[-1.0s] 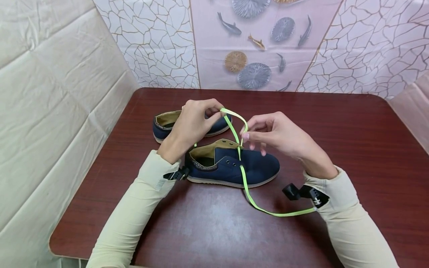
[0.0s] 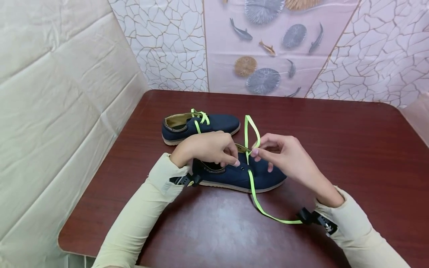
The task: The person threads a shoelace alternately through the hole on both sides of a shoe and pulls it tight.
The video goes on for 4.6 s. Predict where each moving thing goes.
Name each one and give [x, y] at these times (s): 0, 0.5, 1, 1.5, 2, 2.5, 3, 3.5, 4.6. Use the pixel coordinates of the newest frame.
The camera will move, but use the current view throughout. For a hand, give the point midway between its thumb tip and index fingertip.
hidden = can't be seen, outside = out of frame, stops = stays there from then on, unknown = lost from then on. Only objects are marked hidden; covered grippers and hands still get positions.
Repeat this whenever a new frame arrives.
neon green shoelace: [248, 158] [248, 160] [251, 167] [253, 167] [253, 168] [250, 167] [244, 167] stops
left hand: [241, 165] [241, 166] [241, 166] [243, 161] [244, 165] [238, 161] [225, 143] [223, 130] [219, 106]
right hand: [256, 153] [254, 171] [251, 171] [250, 175] [249, 174] [249, 176] [246, 180] [246, 180] [250, 180]

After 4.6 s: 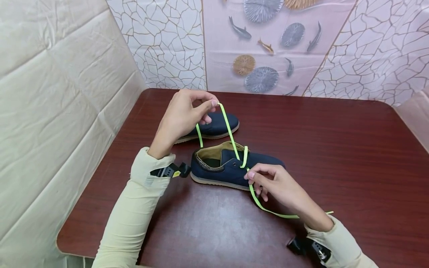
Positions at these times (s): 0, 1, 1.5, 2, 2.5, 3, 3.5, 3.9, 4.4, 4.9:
left hand: [220, 104] [242, 129] [249, 128] [239, 140] [237, 142] [236, 139] [235, 140] stops
right hand: [250, 178] [253, 132] [251, 135] [256, 133] [251, 141] [242, 152] [242, 153] [240, 152] [238, 148] [241, 151]

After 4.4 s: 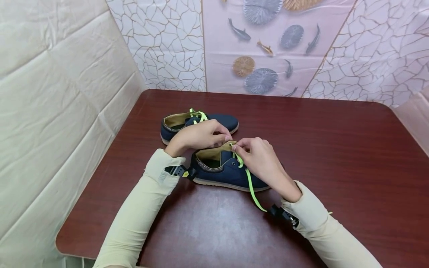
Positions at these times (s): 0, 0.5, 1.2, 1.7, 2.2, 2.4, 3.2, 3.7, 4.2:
left hand: [234, 142] [232, 142] [228, 129] [236, 139] [232, 123] [230, 120] [227, 111] [219, 105] [223, 135]
right hand: [237, 148] [240, 152] [241, 157] [240, 155] [237, 155] [237, 153] [244, 149] [246, 151] [249, 153]

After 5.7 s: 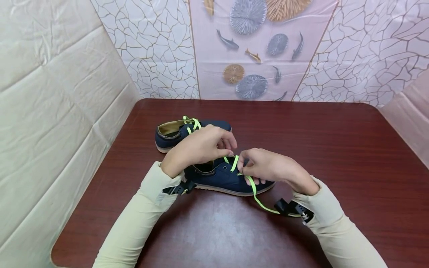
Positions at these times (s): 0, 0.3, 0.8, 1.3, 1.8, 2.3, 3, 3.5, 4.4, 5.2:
neon green shoelace: [237, 165] [251, 173] [246, 160] [248, 173] [246, 171] [253, 160] [254, 154] [240, 158] [254, 176] [257, 167]
left hand: [236, 153] [239, 171] [247, 164] [250, 168] [248, 164] [250, 169] [258, 176] [252, 144] [258, 151] [233, 153]
right hand: [246, 172] [246, 168] [252, 143] [250, 145] [248, 158] [249, 148] [255, 121] [246, 134] [243, 145] [234, 150]

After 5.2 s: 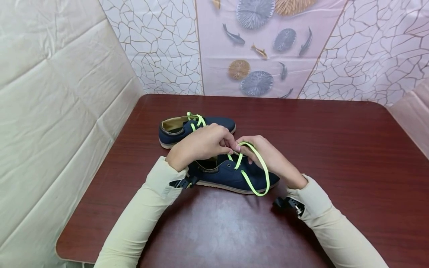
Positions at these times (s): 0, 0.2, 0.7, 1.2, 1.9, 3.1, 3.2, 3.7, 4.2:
neon green shoelace: [261, 165] [262, 165] [263, 165] [263, 164] [254, 158] [232, 150] [232, 149] [231, 148] [235, 148]
left hand: [238, 151] [238, 150] [235, 153] [236, 154] [238, 152] [227, 119] [225, 114] [217, 101] [221, 102]

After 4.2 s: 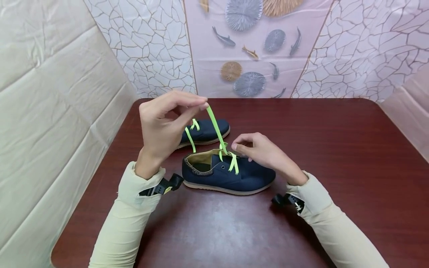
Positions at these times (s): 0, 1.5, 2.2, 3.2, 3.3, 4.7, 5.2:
neon green shoelace: [225, 150] [228, 149] [224, 150] [229, 169] [229, 169] [227, 165] [224, 162]
left hand: [208, 104] [227, 149] [221, 165] [221, 170] [222, 169] [227, 158] [225, 155]
right hand: [236, 148] [230, 147] [229, 153] [229, 163] [229, 163] [230, 163] [228, 157]

